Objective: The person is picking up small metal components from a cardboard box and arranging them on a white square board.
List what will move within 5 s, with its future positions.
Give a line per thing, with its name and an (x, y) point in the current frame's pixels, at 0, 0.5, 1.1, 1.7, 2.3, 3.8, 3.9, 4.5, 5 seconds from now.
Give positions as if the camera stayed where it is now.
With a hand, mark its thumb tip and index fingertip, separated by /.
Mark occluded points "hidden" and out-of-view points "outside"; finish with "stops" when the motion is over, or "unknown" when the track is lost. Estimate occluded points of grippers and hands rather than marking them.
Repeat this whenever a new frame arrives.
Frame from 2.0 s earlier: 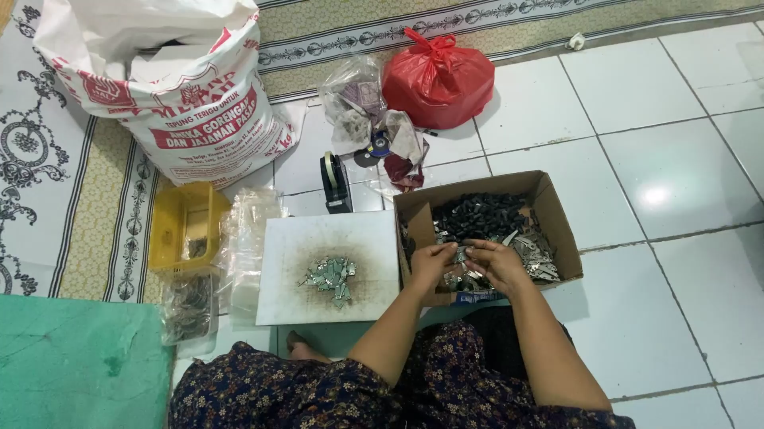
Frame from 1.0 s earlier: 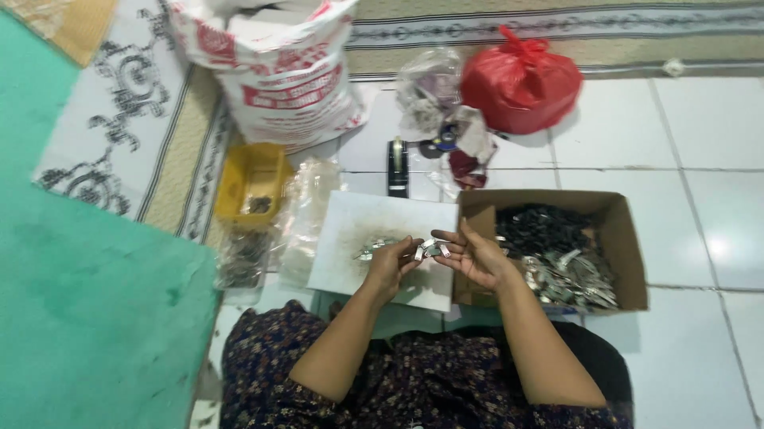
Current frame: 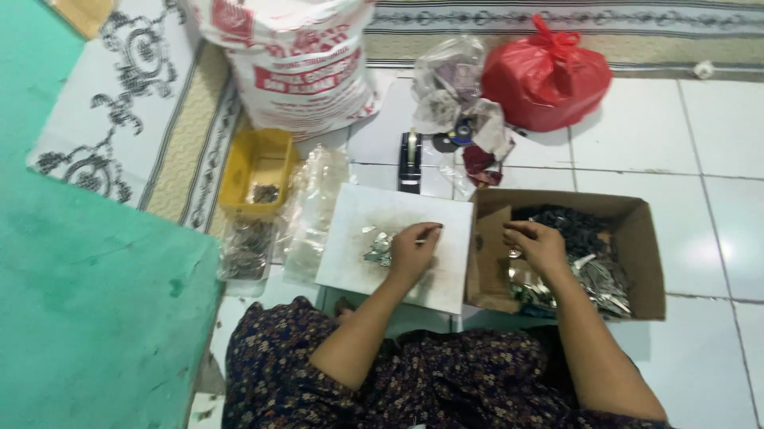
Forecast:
handful of small metal pieces: hidden hidden hidden hidden hidden (540, 272) (539, 271) (534, 263) (530, 259)
left hand: (438, 232)/(439, 227) (516, 280)/(515, 282) (491, 267)/(491, 264) (500, 273)/(498, 276) (507, 301)/(502, 290) (537, 270)/(532, 263) (537, 273)/(531, 266) (534, 268)/(524, 259) (528, 268)/(519, 257)
right hand: (505, 237)/(505, 228) (534, 285)/(527, 272) (518, 296)/(519, 281) (518, 295)/(514, 284) (522, 300)/(519, 297) (543, 270)/(539, 269) (542, 269)/(538, 268) (545, 266)/(541, 258) (545, 264)/(539, 255)

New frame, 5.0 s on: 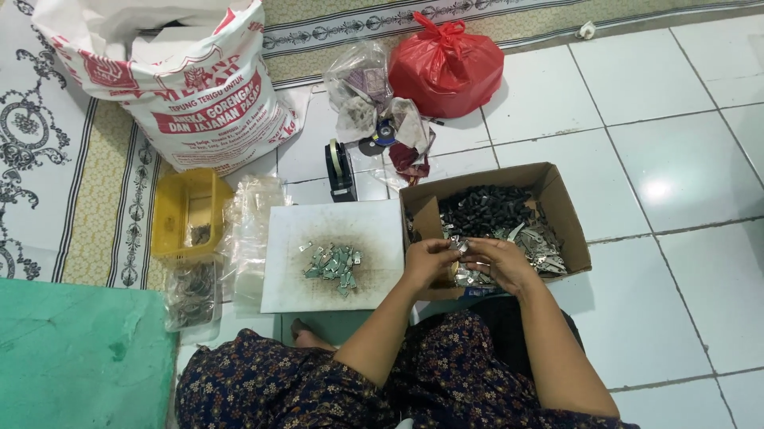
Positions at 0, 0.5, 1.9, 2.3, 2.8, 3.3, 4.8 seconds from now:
handful of small metal pieces: (458, 245) (452, 248) (317, 263) hidden hidden hidden hidden
left hand: (457, 255)/(450, 245) (448, 257)/(439, 249) (306, 268)/(307, 260) (354, 256)/(356, 247) (464, 267)/(464, 269) (434, 265)/(432, 263) (445, 271)/(447, 268)
right hand: (470, 247)/(466, 239) (461, 251)/(461, 241) (330, 260)/(321, 252) (434, 241)/(430, 231) (468, 262)/(465, 254) (461, 275)/(455, 261) (465, 275)/(462, 277)

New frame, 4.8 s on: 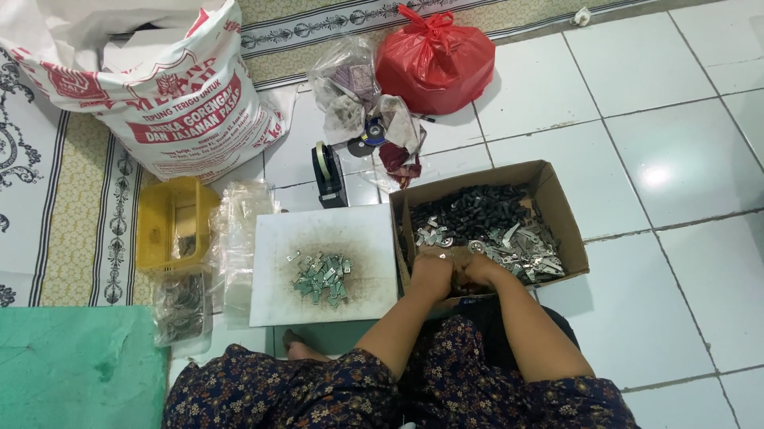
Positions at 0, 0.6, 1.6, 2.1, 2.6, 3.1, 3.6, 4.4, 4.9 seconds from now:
handful of small metal pieces: hidden (455, 259) (429, 255) (326, 270) (322, 275) hidden hidden hidden hidden
left hand: (443, 273)/(444, 270) (449, 255)/(453, 245) (420, 257)/(419, 247) (322, 275)/(318, 263) (304, 278)/(300, 263) (441, 267)/(445, 257) (456, 278)/(449, 285) (432, 255)/(425, 238) (436, 256)/(433, 251)
right hand: (464, 276)/(461, 278) (460, 257)/(459, 253) (440, 244)/(436, 249) (331, 260)/(338, 264) (356, 257)/(351, 244) (474, 250)/(470, 242) (461, 243)/(453, 236) (442, 245)/(435, 241) (447, 245)/(441, 241)

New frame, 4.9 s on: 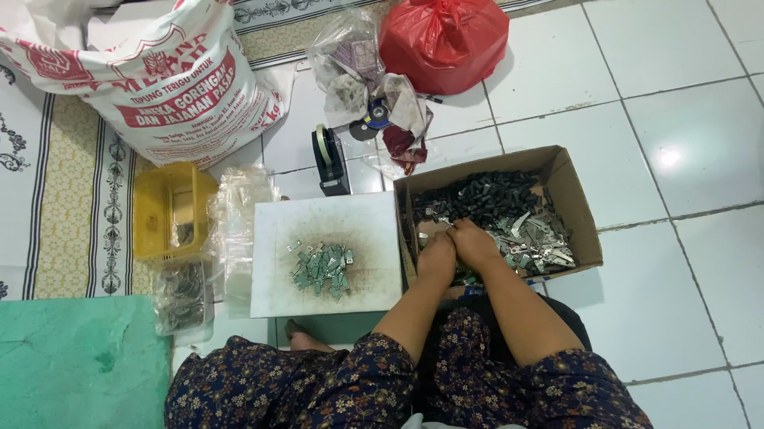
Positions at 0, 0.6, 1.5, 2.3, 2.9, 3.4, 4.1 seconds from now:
handful of small metal pieces: hidden hidden (466, 251) (455, 249) (332, 265) (307, 274) hidden
left hand: (445, 249)/(442, 244) (444, 251)/(443, 250) (450, 254)/(452, 253) (449, 250)/(442, 244) (328, 262)/(327, 261) (284, 267)/(289, 260) (461, 265)/(466, 259)
right hand: (457, 239)/(450, 235) (473, 248)/(466, 240) (469, 245)/(472, 238) (459, 249)/(458, 240) (334, 265)/(338, 256) (325, 269)/(315, 260) (486, 246)/(483, 235)

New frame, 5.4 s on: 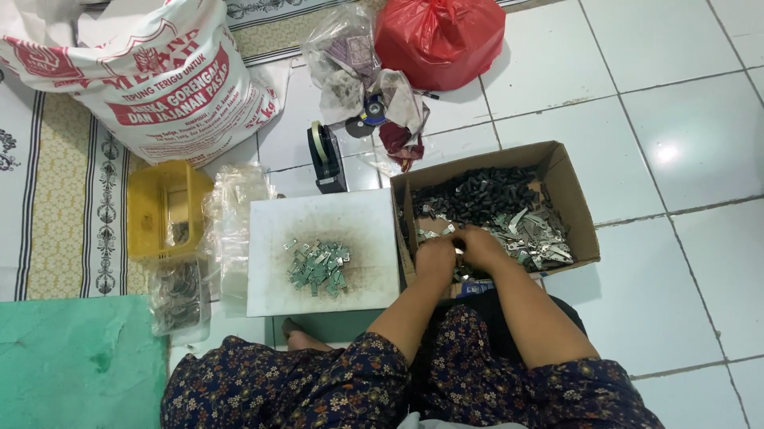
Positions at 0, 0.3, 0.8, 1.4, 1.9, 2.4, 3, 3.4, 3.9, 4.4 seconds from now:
handful of small metal pieces: hidden hidden hidden (461, 249) (466, 244) (454, 243) (338, 260) (309, 262) hidden hidden
left hand: (447, 251)/(443, 250) (446, 255)/(442, 255) (444, 259)/(442, 262) (451, 251)/(450, 246) (456, 242)/(457, 236) (442, 234)/(447, 229) (333, 260)/(327, 248) (299, 257)/(299, 248) (302, 256)/(307, 248) (467, 271)/(468, 270)
right hand: (461, 254)/(451, 242) (455, 252)/(449, 244) (459, 257)/(460, 254) (467, 253)/(469, 246) (469, 242)/(469, 236) (463, 238)/(458, 234) (344, 263)/(342, 250) (319, 263)/(311, 254) (393, 237)/(384, 226) (474, 240)/(472, 232)

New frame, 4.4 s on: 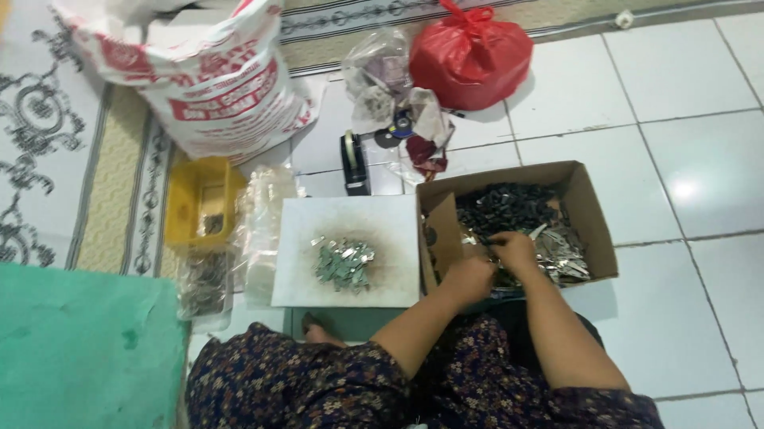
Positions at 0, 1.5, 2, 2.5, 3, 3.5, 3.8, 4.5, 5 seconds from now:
handful of small metal pieces: hidden hidden hidden hidden hidden hidden (476, 254) (410, 254) (329, 257)
left hand: (488, 275)/(489, 275) (452, 244)/(446, 242) (453, 248)/(452, 251) (445, 253)/(447, 256) (449, 249)/(448, 251) (451, 252)/(449, 258) (459, 245)/(463, 244) (400, 256)/(400, 245) (312, 251)/(318, 251)
right hand: (494, 248)/(492, 241) (464, 244)/(462, 239) (489, 245)/(490, 239) (470, 259)/(458, 251) (468, 260)/(461, 252) (474, 259)/(471, 251) (482, 247)/(483, 241) (417, 247)/(417, 241) (337, 250)/(335, 243)

